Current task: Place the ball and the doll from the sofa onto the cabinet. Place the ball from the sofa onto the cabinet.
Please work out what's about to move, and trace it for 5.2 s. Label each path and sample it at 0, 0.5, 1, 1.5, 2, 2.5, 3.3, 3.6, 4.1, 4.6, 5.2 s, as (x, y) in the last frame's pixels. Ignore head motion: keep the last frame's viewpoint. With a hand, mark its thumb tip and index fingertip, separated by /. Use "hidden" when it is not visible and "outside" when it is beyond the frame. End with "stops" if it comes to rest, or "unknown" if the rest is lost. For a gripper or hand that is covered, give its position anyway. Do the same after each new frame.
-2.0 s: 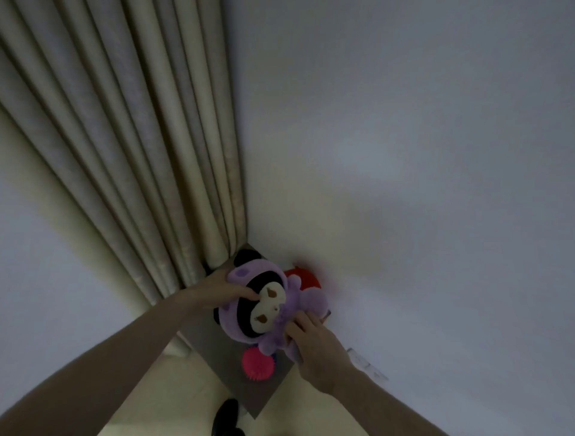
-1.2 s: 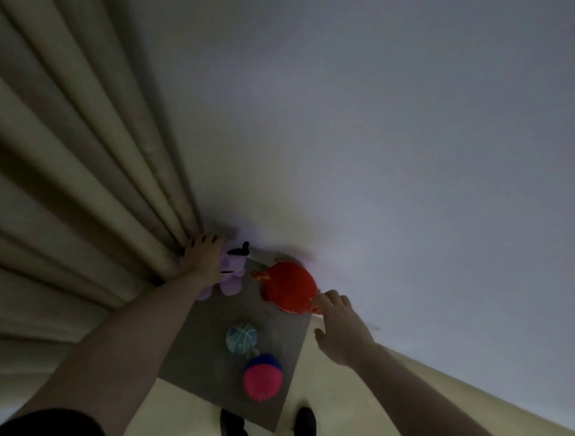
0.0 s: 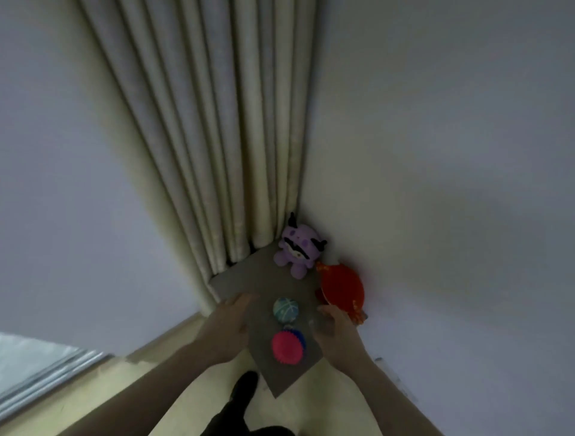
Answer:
left hand: (243, 322)/(253, 295) outside/(196, 431) unknown
right hand: (311, 325)/(318, 308) outside/(263, 415) unknown

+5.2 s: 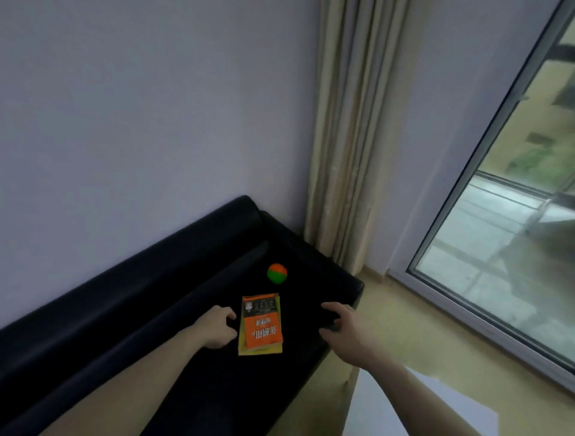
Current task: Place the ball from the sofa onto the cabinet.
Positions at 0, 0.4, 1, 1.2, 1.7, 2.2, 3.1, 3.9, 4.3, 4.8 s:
green and orange spiky ball: (277, 273) (277, 273) (277, 273) (279, 271) (286, 268) (361, 320) outside hidden hidden hidden
left hand: (236, 333)/(236, 314) (258, 276)/(255, 268) (280, 271)/(281, 264) (288, 277)/(276, 268) (289, 269)/(291, 264) (343, 330)/(362, 299) outside unknown
right hand: (320, 328)/(322, 301) (326, 271)/(329, 256) (315, 259)/(315, 252) (315, 265)/(314, 258) (330, 273)/(331, 267) (381, 331)/(380, 320) outside unknown

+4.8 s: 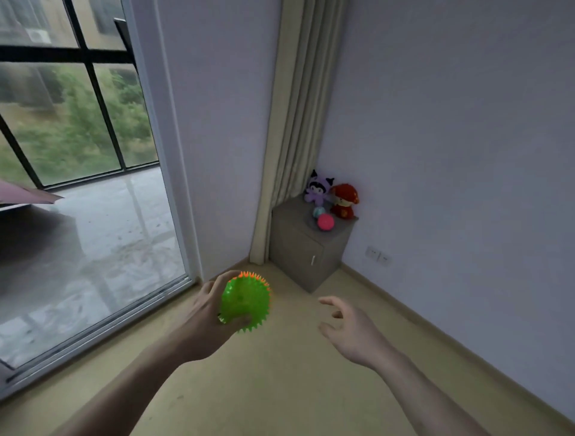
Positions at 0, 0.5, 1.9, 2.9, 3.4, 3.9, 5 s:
green and orange spiky ball: (245, 301) (320, 219) (320, 191) (312, 199) (315, 207) stops
left hand: (252, 318)/(241, 274) (325, 228)/(317, 207) (324, 192)/(312, 190) (315, 197)/(303, 204) (313, 203)/(305, 214) (313, 206)/(303, 209) (334, 184)/(329, 182)
right hand: (319, 322)/(318, 299) (364, 243)/(364, 229) (357, 181)/(355, 177) (347, 177)/(344, 175) (345, 180)/(345, 176) (348, 179)/(346, 178) (346, 182)/(340, 181)

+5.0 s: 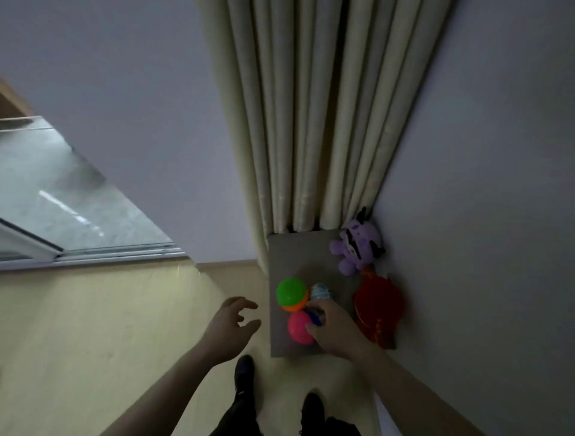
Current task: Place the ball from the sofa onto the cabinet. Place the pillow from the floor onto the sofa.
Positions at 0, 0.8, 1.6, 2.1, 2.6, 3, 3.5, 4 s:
left hand: (258, 323)/(257, 308) outside unknown
right hand: (309, 328)/(305, 312) outside outside unknown

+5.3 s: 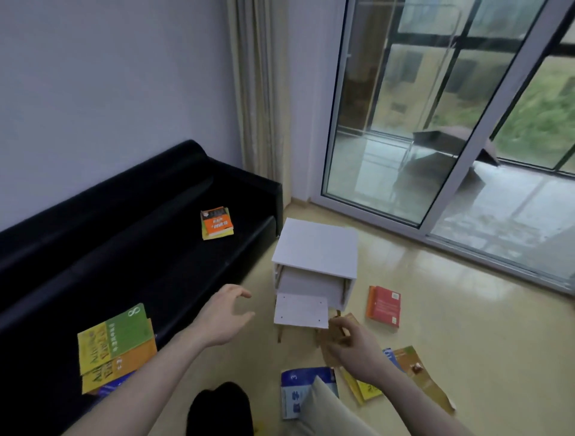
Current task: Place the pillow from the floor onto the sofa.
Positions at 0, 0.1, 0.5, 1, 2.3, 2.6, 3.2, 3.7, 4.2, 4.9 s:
white open-front nightstand: (315, 259) (315, 259) (315, 259) (315, 259) (314, 258) (316, 260) (317, 253) (320, 237) (324, 225) (327, 218)
left hand: (254, 310)/(252, 293) (253, 287)/(252, 273) (242, 226)/(244, 220) (247, 206)/(250, 203) (294, 247)/(287, 229) (295, 253)/(288, 230) (294, 243)/(293, 221) (297, 228)/(300, 209) (302, 218)/(305, 202) (305, 212)/(309, 195)
right hand: (329, 344)/(327, 321) (320, 317)/(320, 297) (281, 240)/(288, 232) (285, 211)/(293, 207) (332, 251)/(350, 244) (323, 256)/(349, 245) (320, 250)/(345, 239) (322, 237)/(345, 227) (327, 227)/(349, 217) (330, 223)/(352, 213)

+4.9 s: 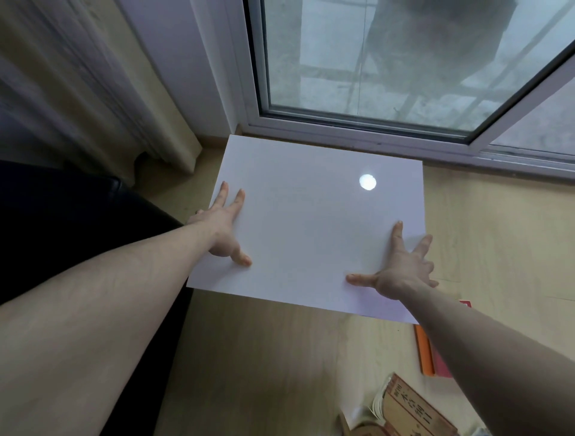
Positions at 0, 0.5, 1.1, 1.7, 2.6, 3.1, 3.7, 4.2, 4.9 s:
white open-front nightstand: (314, 225) (312, 223) (308, 240) stops
small white stool: outside outside outside outside outside outside (279, 419) stops
left hand: (250, 259)/(242, 185) (252, 254)/(235, 182) outside/(232, 435) outside outside (235, 430)/(232, 417) outside/(224, 424) outside outside
right hand: (344, 278)/(400, 218) (345, 268)/(404, 222) outside/(389, 427) outside outside outside outside outside outside

